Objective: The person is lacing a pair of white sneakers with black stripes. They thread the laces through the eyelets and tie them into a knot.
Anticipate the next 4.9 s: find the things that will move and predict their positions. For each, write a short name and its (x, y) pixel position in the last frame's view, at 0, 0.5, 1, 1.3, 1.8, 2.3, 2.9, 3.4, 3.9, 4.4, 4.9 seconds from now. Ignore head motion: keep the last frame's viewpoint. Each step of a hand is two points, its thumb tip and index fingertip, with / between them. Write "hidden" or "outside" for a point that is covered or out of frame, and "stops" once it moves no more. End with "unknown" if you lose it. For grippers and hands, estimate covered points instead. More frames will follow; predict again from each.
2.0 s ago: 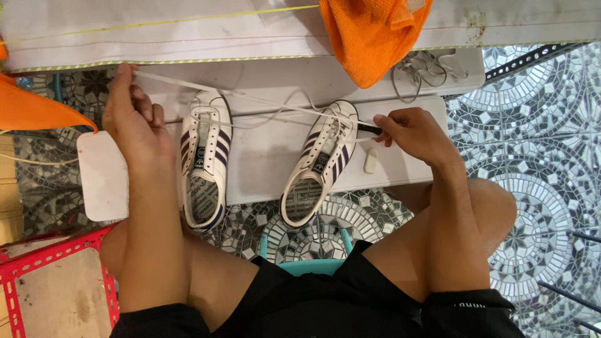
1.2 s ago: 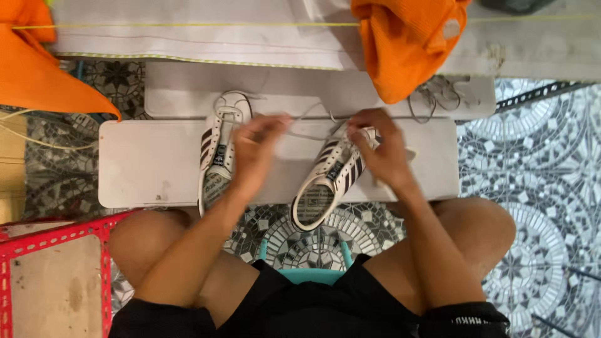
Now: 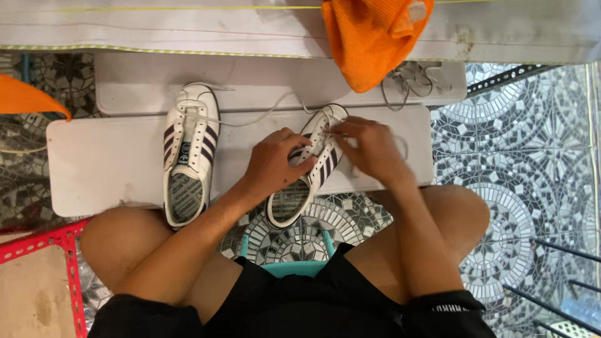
white sneaker with black stripes: (308, 166) (307, 167) (308, 167) (308, 167) (307, 167) (307, 167) (301, 155) (299, 153) (299, 153) (290, 143) (291, 143)
white shoelace: (317, 131) (310, 134) (310, 134) (314, 134) (311, 134) (317, 137) (314, 126) (318, 126) (307, 121) (298, 114) (304, 116)
small brush with black handle and white head: (366, 139) (366, 139) (366, 139) (366, 139) (366, 139) (366, 139) (366, 139) (366, 139) (366, 139) (356, 138) (351, 137)
left hand: (315, 157)/(309, 142) (311, 159)/(309, 144) (311, 160)/(304, 147) (310, 161)/(304, 146) (311, 153)/(309, 137) (306, 151)/(310, 136) (294, 140)/(294, 125) (293, 133)/(291, 126) (295, 140)/(293, 128) (279, 127)/(276, 118) (282, 126)/(279, 117)
right hand: (333, 140)/(329, 135) (319, 136)/(319, 136) (320, 139)/(320, 140) (320, 137)/(317, 132) (323, 142)/(316, 143) (317, 151)/(319, 148) (313, 154)/(318, 155) (341, 178)/(353, 180) (304, 134)/(306, 138) (313, 154)/(320, 156) (349, 143)/(349, 127)

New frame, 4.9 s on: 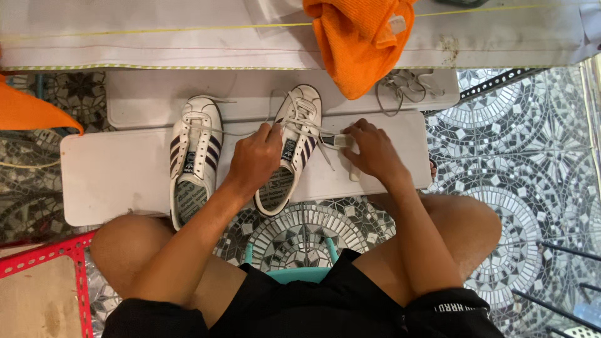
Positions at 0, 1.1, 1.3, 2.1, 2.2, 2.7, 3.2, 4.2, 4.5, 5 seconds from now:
white shoelace: (301, 125) (301, 125) (301, 125) (301, 125) (301, 125) (283, 122) (291, 132) stops
small brush with black handle and white head: (346, 142) (342, 129) (342, 129) (393, 141) stops
left hand: (281, 134)/(278, 126) (280, 134)/(278, 127) (281, 134)/(279, 128) (278, 136)/(274, 131) (277, 135)/(274, 129) (276, 138)/(273, 132) (273, 136)/(270, 134) (269, 134)/(267, 131) (275, 136)/(274, 132) (283, 142)/(282, 137)
right hand: (345, 149)/(345, 134) (355, 150)/(355, 122) (355, 135)/(335, 116) (390, 147)/(399, 148) (385, 137)/(392, 133) (287, 134)/(288, 132) (340, 165)/(349, 165) (354, 173)/(367, 173) (307, 145)/(308, 138) (293, 142)/(293, 139)

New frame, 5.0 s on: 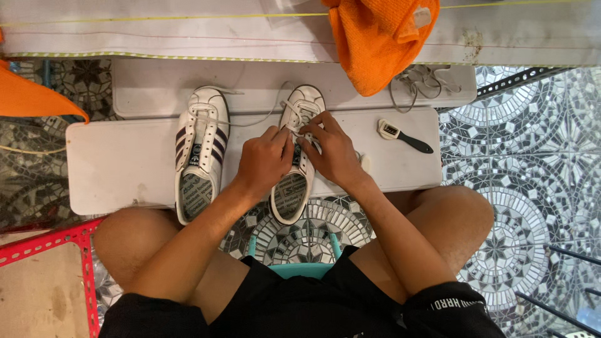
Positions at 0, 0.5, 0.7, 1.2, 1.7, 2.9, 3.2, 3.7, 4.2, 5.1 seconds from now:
white sneaker with black stripes: (297, 155) (296, 154) (296, 156) (296, 154) (294, 154) (299, 157) (297, 170) (297, 157) stops
white shoelace: (300, 127) (305, 131) (305, 133) (302, 130) (298, 123) (319, 135) (338, 146) (300, 121) (276, 121) (280, 118)
left hand: (292, 137)/(291, 131) (288, 133)/(286, 130) (287, 133)/(285, 131) (289, 135)/(290, 122) (290, 140)/(290, 133) (293, 145)/(294, 124) (333, 168)/(329, 155) (253, 105)/(247, 103) (169, 69)/(172, 101) (172, 61)/(166, 88)
right hand: (302, 137)/(302, 134) (321, 156)/(330, 156) (320, 156)/(332, 160) (314, 151)/(322, 148) (298, 118)/(305, 118) (382, 113)/(385, 122) (367, 152)/(370, 165) (381, 107)/(391, 128) (387, 106)/(400, 123) (372, 145)/(373, 156)

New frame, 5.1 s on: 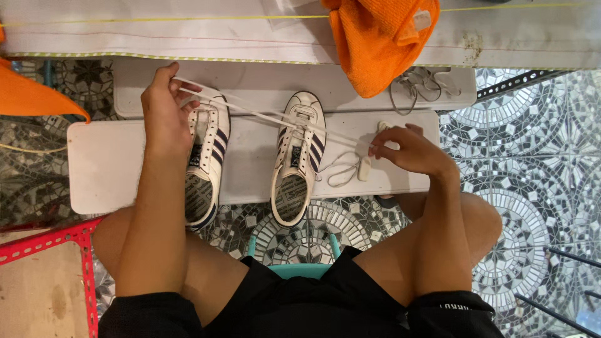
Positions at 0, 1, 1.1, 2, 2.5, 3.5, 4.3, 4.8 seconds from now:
white shoelace: (282, 120) (304, 128) (301, 127) (306, 129) (305, 128) (302, 132) (304, 130) (300, 134)
left hand: (175, 63)/(168, 89) (296, 133)/(300, 136) (296, 135)/(299, 137) (301, 133)/(303, 136) (304, 139)/(304, 139) (281, 131)/(277, 134) (288, 136)/(294, 130) (279, 140)/(274, 138)
right hand: (373, 147)/(374, 157) (318, 118)/(320, 146) (315, 120)/(317, 148) (317, 136)/(311, 142) (316, 142)/(314, 137) (314, 146)/(322, 141) (314, 145)/(327, 142) (316, 147)/(330, 142)

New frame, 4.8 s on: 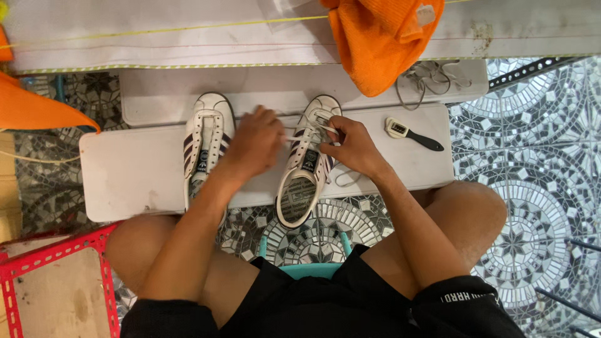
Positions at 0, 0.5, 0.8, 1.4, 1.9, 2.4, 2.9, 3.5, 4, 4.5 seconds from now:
white shoelace: (304, 135) (293, 135) (307, 135) (300, 140) (294, 140) (307, 136) (308, 140) (323, 136) (333, 139) (331, 136)
left hand: (283, 142)/(278, 140) (181, 114)/(177, 109) (303, 139)/(305, 134) (248, 141)/(241, 141) (204, 135)/(196, 134) (286, 143)/(282, 129) (314, 159)/(306, 132) (294, 156)/(291, 120) (291, 156)/(294, 138) (350, 179)/(341, 181)
right hand: (321, 147)/(335, 142) (320, 147)/(335, 141) (318, 148)/(336, 142) (316, 145)/(328, 135) (317, 146)/(324, 132) (337, 138)/(329, 126) (316, 148)/(314, 142) (387, 105)/(393, 119) (492, 90)/(486, 106) (363, 130)/(352, 144)

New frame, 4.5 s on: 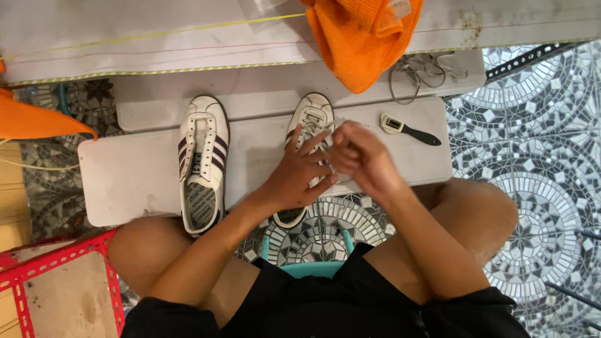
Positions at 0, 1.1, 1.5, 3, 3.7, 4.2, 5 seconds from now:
white shoelace: (318, 134) (314, 138) (312, 137) (304, 137) (309, 136) (308, 140) (306, 142)
left hand: (340, 177)/(332, 179) (268, 126)/(270, 139) (263, 141)/(260, 148) (290, 176)/(293, 151) (292, 176)/(289, 144) (298, 172)/(292, 141) (288, 162)/(293, 143)
right hand: (351, 127)/(340, 141) (439, 74)/(434, 78) (455, 63)/(448, 66) (308, 136)/(308, 136) (300, 145)/(301, 145) (303, 148)/(298, 149) (296, 152)/(300, 148)

